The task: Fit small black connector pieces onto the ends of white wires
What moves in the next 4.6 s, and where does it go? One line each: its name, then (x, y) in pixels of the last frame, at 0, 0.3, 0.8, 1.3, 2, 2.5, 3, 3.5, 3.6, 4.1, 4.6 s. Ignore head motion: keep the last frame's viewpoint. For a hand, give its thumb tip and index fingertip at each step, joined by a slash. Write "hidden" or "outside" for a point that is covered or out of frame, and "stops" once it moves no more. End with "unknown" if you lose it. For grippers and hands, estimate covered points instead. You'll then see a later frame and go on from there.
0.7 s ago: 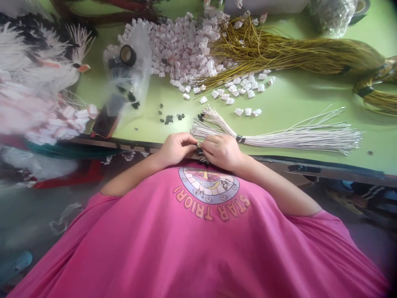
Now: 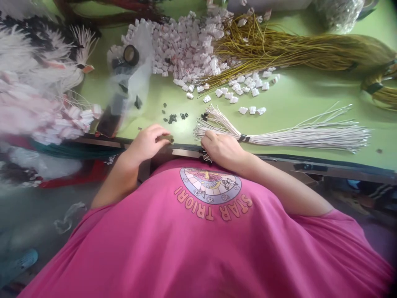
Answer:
small black connector: hidden hidden hidden hidden hidden hidden (168, 121) (200, 140) (200, 140) stops
left hand: (170, 140)/(173, 137) (174, 140)/(176, 139) (195, 142)/(200, 142) (199, 143)/(199, 140) (204, 147)/(203, 146) (197, 160)/(200, 157) (164, 122)/(167, 121) (198, 145)/(201, 141) (200, 144)/(202, 141) stops

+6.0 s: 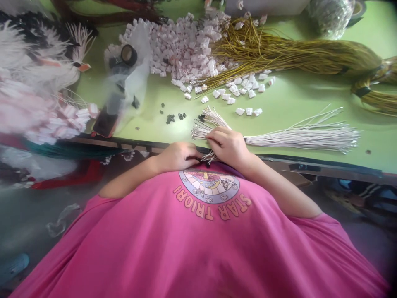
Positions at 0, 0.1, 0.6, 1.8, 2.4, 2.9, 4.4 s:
small black connector: hidden hidden (166, 121) (195, 142) (197, 140) (199, 139) hidden
left hand: (198, 161)/(202, 160) (199, 165)/(204, 164) (168, 125)/(166, 120) (195, 145)/(195, 142) (200, 143)/(196, 139) (200, 143)/(199, 139) (170, 123)/(172, 121)
right hand: (208, 139)/(204, 144) (207, 139)/(206, 143) (207, 142)/(206, 143) (208, 142)/(207, 142) (211, 142)/(218, 144) (209, 139)/(217, 144) (208, 142)/(215, 147)

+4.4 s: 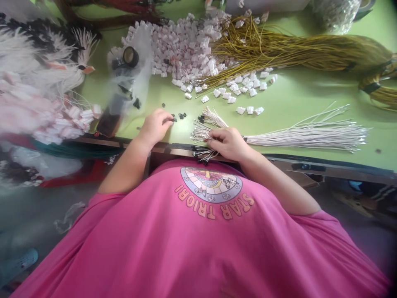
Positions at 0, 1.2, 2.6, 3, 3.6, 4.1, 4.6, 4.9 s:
small black connector: (172, 119) (198, 139) hidden hidden hidden hidden hidden hidden
small black connector: hidden hidden (164, 113) (196, 138) (200, 134) (202, 133) (200, 138) (200, 138)
left hand: (171, 122)/(173, 121) (199, 143)/(197, 139) (162, 114)/(164, 112) (194, 143)/(193, 139) (201, 137)/(199, 134) (201, 135)/(199, 132) (202, 142)/(200, 138) (201, 140)/(199, 138)
right hand: (209, 141)/(215, 147) (208, 139)/(218, 144) (211, 143)/(217, 145) (209, 142)/(213, 147) (208, 143)/(214, 148) (208, 143)/(208, 141) (208, 140)/(213, 144) (210, 140)/(214, 145)

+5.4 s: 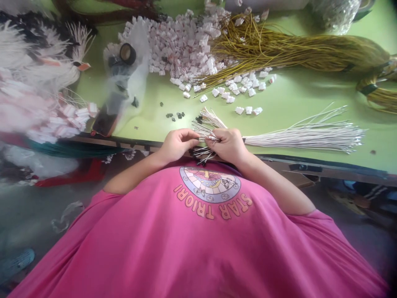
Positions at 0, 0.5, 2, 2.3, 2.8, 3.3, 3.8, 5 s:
small black connector: hidden hidden (167, 121) (167, 121) (167, 121) (167, 121) (167, 121) (200, 135)
left hand: (200, 142)/(199, 140) (202, 147)/(201, 144) (197, 139)/(199, 134) (198, 139)/(199, 136) (198, 140)/(199, 136) (201, 140)/(203, 136) (198, 158)/(200, 157) (199, 137)/(200, 134)

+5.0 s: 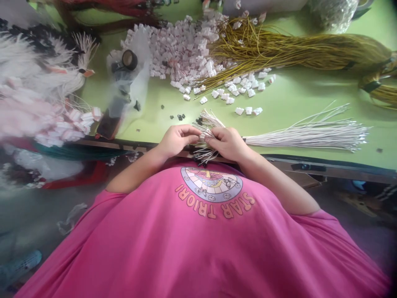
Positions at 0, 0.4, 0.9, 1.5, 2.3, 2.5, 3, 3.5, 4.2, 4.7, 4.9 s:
small black connector: (171, 117) (171, 117) (171, 117) (171, 117) (171, 117) (172, 118) (197, 135) (202, 134) (202, 139) hidden hidden
left hand: (200, 138)/(200, 135) (201, 140)/(201, 136) (201, 141)/(199, 137) (201, 140)/(199, 137) (191, 145)/(191, 144) (175, 121)/(176, 116) (195, 137)/(197, 136) (201, 138)/(199, 134) (201, 143)/(201, 140) (181, 121)/(182, 120) (180, 121)/(183, 122)
right hand: (206, 140)/(217, 144) (206, 139)/(216, 144) (206, 138)/(217, 143) (206, 138)/(216, 144) (207, 144)/(208, 146) (206, 141)/(207, 145) (206, 142)/(210, 145) (206, 138)/(211, 142) (206, 137)/(208, 142) (207, 140)/(208, 141) (209, 141)/(211, 143)

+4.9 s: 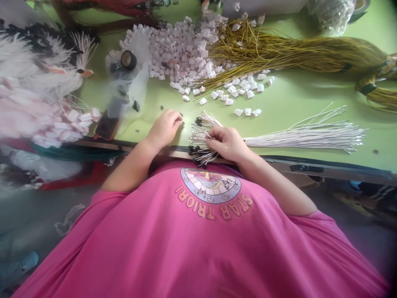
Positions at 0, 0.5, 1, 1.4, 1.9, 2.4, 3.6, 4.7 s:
small black connector: (181, 121) (199, 139) (199, 138) (199, 139) hidden hidden hidden hidden
small black connector: (182, 115) (182, 115) (182, 115) (182, 115) (182, 115) (181, 116) (202, 136) (203, 137)
left hand: (180, 122)/(182, 123) (199, 140)/(198, 139) (199, 140)/(198, 137) (199, 142)/(200, 138) (197, 156)/(199, 156) (179, 116)/(181, 118) (204, 139)/(200, 137) (201, 140)/(201, 137)

